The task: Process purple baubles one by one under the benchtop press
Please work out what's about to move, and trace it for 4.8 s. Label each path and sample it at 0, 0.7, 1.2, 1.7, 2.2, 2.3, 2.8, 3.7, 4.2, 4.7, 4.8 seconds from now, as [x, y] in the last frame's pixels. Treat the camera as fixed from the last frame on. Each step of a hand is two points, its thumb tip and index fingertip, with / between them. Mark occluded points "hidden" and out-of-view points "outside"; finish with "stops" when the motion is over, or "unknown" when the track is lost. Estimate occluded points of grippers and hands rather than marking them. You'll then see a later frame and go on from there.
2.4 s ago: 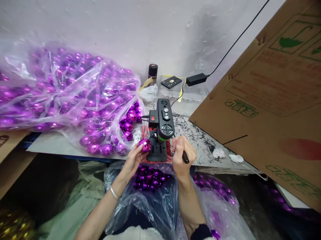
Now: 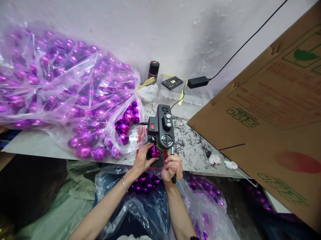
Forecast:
purple faceted bauble: [155, 151] [153, 179] hidden hidden hidden hidden hidden hidden hidden hidden hidden
purple faceted bauble: hidden hidden [123, 139] [124, 129] [149, 149] [151, 150] [154, 150] [154, 150] [154, 149] [153, 169] [151, 178]
black-handled press lever: [174, 177] [181, 176] [179, 177] [181, 173] [184, 173] [184, 173] [182, 175] [172, 177] [167, 174] [182, 174] [181, 174]
left hand: [156, 156]/[152, 146] [149, 186]/[155, 174] [118, 139]/[127, 137] [131, 139]/[127, 125] [152, 155]/[147, 143] [152, 155]/[149, 143] [156, 154]/[153, 143] [156, 154]/[153, 144] [157, 154]/[154, 144] [155, 178]/[155, 161] [154, 188]/[155, 166]
right hand: [171, 166]/[162, 168] [178, 157]/[169, 169] [177, 157]/[168, 168] [177, 157]/[168, 167] [178, 154]/[170, 164] [178, 155]/[169, 164] [176, 158]/[167, 167] [171, 164]/[163, 167] [169, 165]/[161, 167] [179, 155]/[170, 166] [178, 156]/[168, 166]

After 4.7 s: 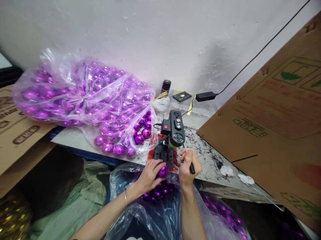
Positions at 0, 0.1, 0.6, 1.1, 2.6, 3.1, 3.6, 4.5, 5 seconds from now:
purple faceted bauble: [163, 171] [161, 179] hidden hidden hidden hidden hidden hidden hidden
purple faceted bauble: [146, 133] [146, 133] [146, 131] [155, 148] [165, 155] [165, 155] [166, 154] hidden hidden
purple faceted bauble: [139, 139] [139, 139] [139, 139] [139, 139] [139, 139] [139, 139] [139, 139] [142, 137] [159, 152]
black-handled press lever: [192, 168] [190, 169] [188, 169] [193, 166] [183, 174] [183, 174] [195, 165] [189, 170] [193, 166]
left hand: [165, 182]/[166, 164] [164, 190]/[165, 168] [149, 136]/[147, 129] [157, 151]/[153, 143] [166, 160]/[164, 149] [168, 161]/[165, 149] [167, 162]/[165, 150] [147, 139]/[143, 136] [161, 158]/[157, 148]
right hand: [189, 151]/[181, 162] [188, 153]/[179, 162] [185, 154]/[178, 163] [190, 149]/[181, 161] [182, 162]/[173, 165] [183, 163]/[174, 166] [189, 151]/[181, 162] [187, 155]/[178, 164] [191, 149]/[181, 161]

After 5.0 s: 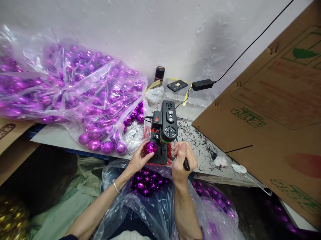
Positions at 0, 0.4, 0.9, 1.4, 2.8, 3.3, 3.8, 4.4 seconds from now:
purple faceted bauble: [151, 147] [146, 144] [157, 148] [159, 149] [160, 148] [152, 172] hidden hidden
black-handled press lever: [186, 163] [187, 161] [187, 163] [185, 166] [171, 169] [182, 168] stops
left hand: [153, 153]/[150, 142] [143, 144]/[143, 137] [158, 153]/[156, 143] [162, 153]/[159, 142] [163, 154]/[161, 142] [158, 185]/[155, 163] [143, 122]/[145, 114] [131, 129]/[135, 132]
right hand: [183, 145]/[173, 158] [184, 143]/[174, 156] [183, 144]/[174, 157] [180, 148]/[171, 158] [173, 158]/[166, 163] [181, 150]/[171, 160] [178, 152]/[169, 162] [178, 151]/[169, 160]

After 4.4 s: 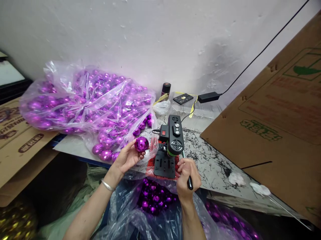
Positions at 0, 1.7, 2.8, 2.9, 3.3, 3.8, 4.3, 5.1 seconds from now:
purple faceted bauble: [141, 144] [144, 123] [153, 172] [153, 170] [155, 157] [161, 158] [166, 161] [167, 162]
black-handled press lever: [190, 182] [192, 172] [192, 172] [192, 172] [192, 172] [192, 172] [192, 173] [179, 170]
left hand: [140, 140]/[144, 144] [144, 127]/[143, 121] [158, 179]/[153, 163] [158, 176]/[155, 163] [156, 156]/[153, 152] [163, 161]/[157, 153] [167, 166]/[162, 155] [168, 167]/[164, 157]

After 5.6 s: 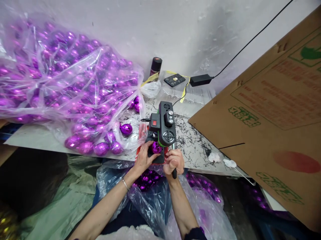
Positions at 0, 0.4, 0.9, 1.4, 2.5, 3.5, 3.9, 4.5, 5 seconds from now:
purple faceted bauble: [156, 148] [156, 146] [153, 170] hidden hidden hidden hidden hidden hidden
purple faceted bauble: [126, 129] [126, 129] [126, 129] [127, 128] [152, 145] [156, 147] stops
black-handled press lever: [174, 172] [178, 178] [188, 184] [185, 187] [199, 182] [181, 175] [177, 175] [175, 176] [176, 181]
left hand: [158, 152]/[153, 143] [158, 152]/[153, 142] [151, 175]/[155, 165] [131, 132]/[131, 124] [154, 151]/[152, 139] [159, 152]/[155, 140] stops
right hand: [173, 160]/[165, 161] [178, 156]/[167, 161] [182, 151]/[171, 161] [181, 152]/[170, 162] [182, 149]/[171, 157] [176, 157]/[166, 161] stops

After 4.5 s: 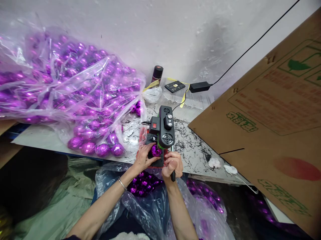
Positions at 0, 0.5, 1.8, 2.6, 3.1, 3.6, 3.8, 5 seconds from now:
purple faceted bauble: hidden hidden [139, 105] [130, 139] [144, 145] [156, 151] stops
black-handled press lever: [173, 175] [172, 173] [178, 173] [180, 171] [179, 171] [180, 173] [179, 174] [173, 175]
left hand: [159, 156]/[156, 144] [159, 155]/[156, 143] [140, 113]/[142, 109] [125, 133]/[130, 131] unknown
right hand: [175, 161]/[165, 163] [175, 160]/[166, 164] [177, 155]/[167, 164] [178, 153]/[168, 162] [178, 154]/[167, 161] [178, 155]/[167, 162] [177, 157]/[167, 163] [174, 161]/[165, 163]

